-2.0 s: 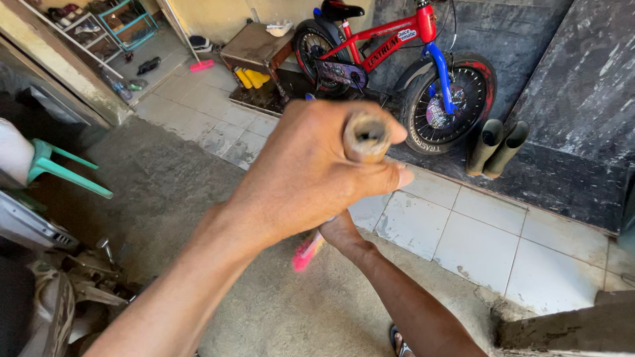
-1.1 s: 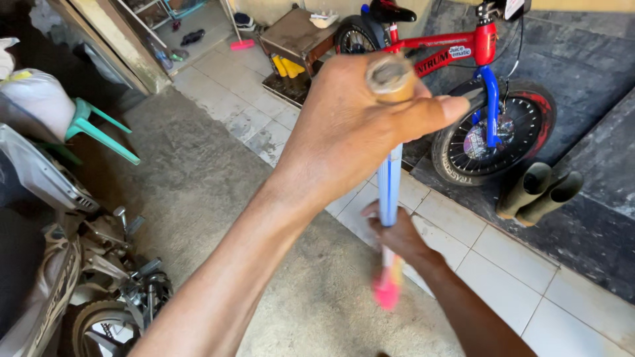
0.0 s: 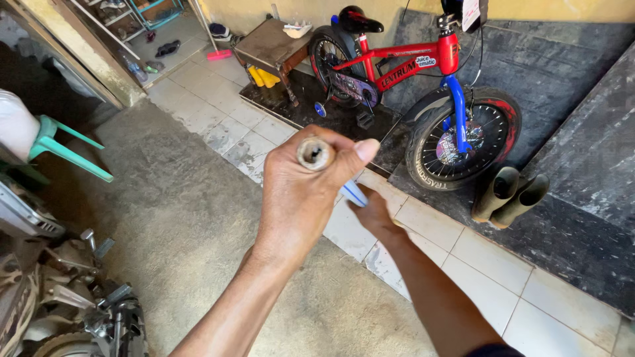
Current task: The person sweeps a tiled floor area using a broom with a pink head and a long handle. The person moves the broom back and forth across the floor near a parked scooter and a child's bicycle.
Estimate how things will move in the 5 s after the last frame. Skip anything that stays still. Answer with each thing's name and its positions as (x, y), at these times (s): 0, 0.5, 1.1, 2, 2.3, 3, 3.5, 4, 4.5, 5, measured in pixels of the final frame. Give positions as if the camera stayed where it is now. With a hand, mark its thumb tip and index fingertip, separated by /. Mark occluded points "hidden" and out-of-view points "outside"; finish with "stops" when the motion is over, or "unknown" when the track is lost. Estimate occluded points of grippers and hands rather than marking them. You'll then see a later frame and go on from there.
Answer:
broom with pink head and blue-white handle: (357, 197) (436, 223) (365, 229) outside outside (48, 290) outside (6, 290) (75, 310) (108, 228)
left hand: (377, 146)/(360, 159) (389, 84)/(377, 99) (361, 117)/(353, 125) outside outside outside outside outside outside outside
right hand: (348, 202)/(349, 189) (432, 225)/(431, 213) (357, 233)/(355, 225) (174, 329)/(165, 323) outside (65, 320)/(60, 309) outside (86, 293)/(79, 295) (145, 319)/(144, 322) (173, 233)/(165, 230)

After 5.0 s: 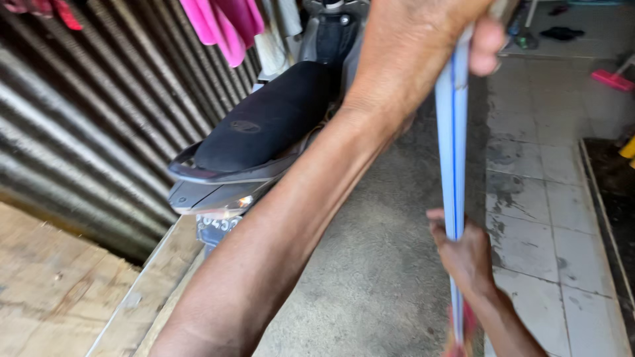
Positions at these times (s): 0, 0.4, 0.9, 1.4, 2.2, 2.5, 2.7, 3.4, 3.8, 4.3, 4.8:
broom with pink head and blue-white handle: (454, 223) (488, 270) (553, 259) (529, 254) outside outside outside outside outside outside outside
left hand: outside/(510, 22) (620, 187)/outside outside outside outside outside outside unknown
right hand: (437, 234)/(432, 224) (462, 264)/(461, 257) (506, 251)/(510, 240) (480, 247)/(484, 240) outside (585, 304)/(588, 303) (602, 295)/(616, 288) outside outside outside outside

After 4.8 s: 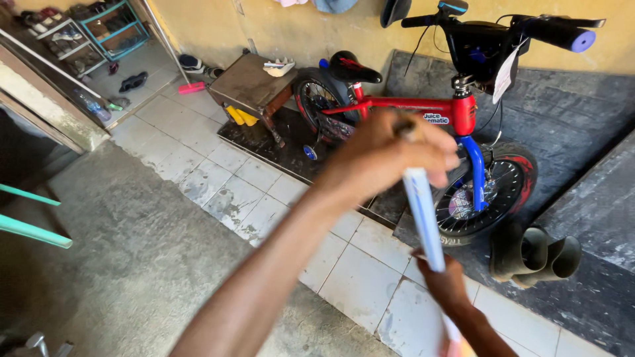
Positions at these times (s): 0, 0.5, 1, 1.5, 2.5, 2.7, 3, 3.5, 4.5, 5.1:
broom with pink head and blue-white handle: (435, 258) (365, 228) (479, 269) (343, 212) (321, 234) (346, 241) (522, 303) (548, 326) outside outside
left hand: (450, 161)/(452, 151) (512, 120)/(478, 109) (476, 210)/(474, 201) (424, 147)/(395, 149) (398, 173)/(361, 164) (496, 167)/(443, 144) (584, 205)/(582, 188) outside outside outside
right hand: (420, 262)/(416, 255) (339, 236)/(335, 229) (467, 269)/(469, 262) (324, 213)/(329, 196) (311, 231)/(309, 228) (334, 233)/(333, 225) (499, 288)/(500, 274) (499, 306)/(496, 297) outside (589, 254)/(598, 266)

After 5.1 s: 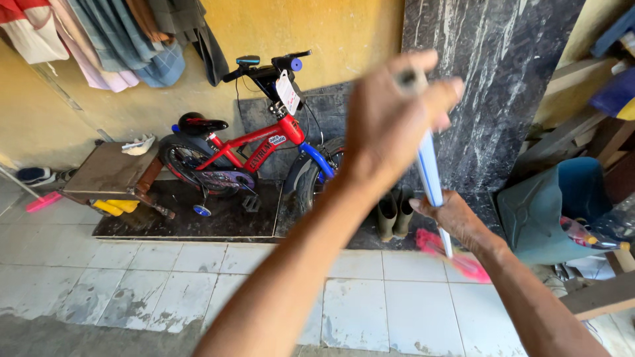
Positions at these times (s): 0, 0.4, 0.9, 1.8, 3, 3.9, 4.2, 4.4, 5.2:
broom with pink head and blue-white handle: (434, 195) (497, 163) (416, 206) (337, 225) (433, 185) (432, 194) (465, 187) (440, 204) (483, 276)
left hand: (459, 88)/(436, 60) (549, 142)/(533, 129) (454, 51)/(440, 60) (389, 51)/(376, 71) (449, 108)/(444, 103) (450, 104)/(446, 99) (493, 187)/(493, 166) (464, 136)/(467, 115) (489, 256)/(495, 233)
right hand: (413, 205)/(423, 210) (459, 190)/(461, 176) (393, 211)/(407, 227) (322, 226)/(330, 237) (420, 182)/(428, 190) (420, 192)/(430, 192) (443, 196)/(445, 183) (427, 205)/(435, 213) (473, 277)/(470, 274)

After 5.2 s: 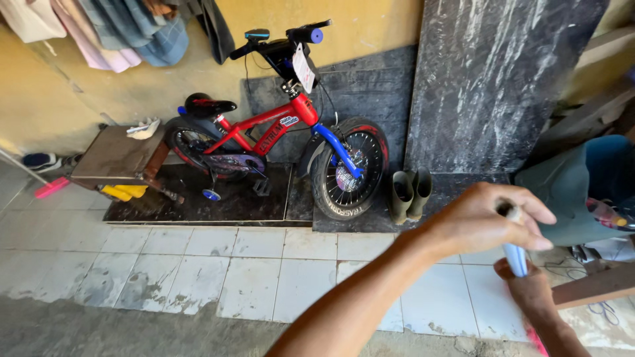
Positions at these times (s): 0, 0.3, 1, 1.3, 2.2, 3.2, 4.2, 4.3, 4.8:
broom with pink head and blue-white handle: (518, 266) (467, 227) (463, 238) (472, 253) (503, 243) (233, 254) (277, 264) (236, 267) (170, 286)
left hand: (541, 250)/(546, 224) (527, 179)/(533, 159) (494, 137)/(524, 103) (496, 178)/(517, 160) (524, 215)/(542, 190) (253, 230)/(260, 213) (202, 228)/(219, 201) (153, 237)/(169, 208) (43, 196)/(73, 180)
right hand: (499, 265)/(496, 262) (441, 233)/(440, 232) (446, 242)/(444, 236) (451, 256)/(447, 252) (479, 244)/(476, 238) (233, 262)/(230, 258) (293, 264)/(290, 260) (255, 268)/(252, 263) (200, 285)/(195, 269)

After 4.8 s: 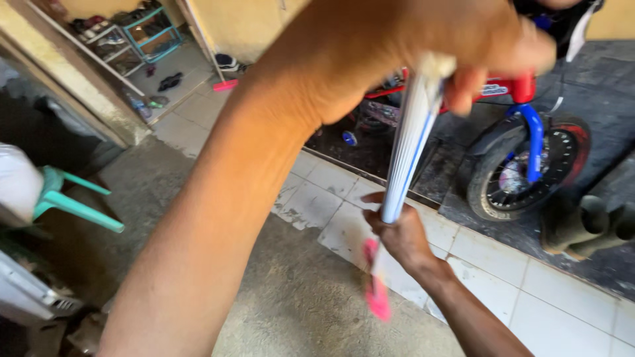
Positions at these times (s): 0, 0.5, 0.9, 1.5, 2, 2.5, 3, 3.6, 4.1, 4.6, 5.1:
broom with pink head and blue-white handle: (392, 210) (517, 291) (393, 231) (418, 208) (381, 206) (423, 196) (391, 183) (278, 240) (285, 265) (221, 292) outside
left hand: (512, 66)/(486, 64) (545, 208)/(554, 182) (437, 126)/(455, 105) (436, 40)/(427, 31) (423, 110)/(427, 89) (468, 34)/outside (421, 132)/(423, 105) (183, 92)/(181, 40) (259, 211)/(266, 167) (211, 263)/(202, 217) unknown
right hand: (367, 220)/(364, 204) (498, 295)/(496, 286) (374, 237)/(368, 233) (402, 219)/(403, 203) (362, 222)/(357, 218) (396, 215)/(391, 203) (374, 193)/(370, 188) (274, 247)/(269, 238) (284, 271)/(279, 269) (220, 294)/(213, 294) outside

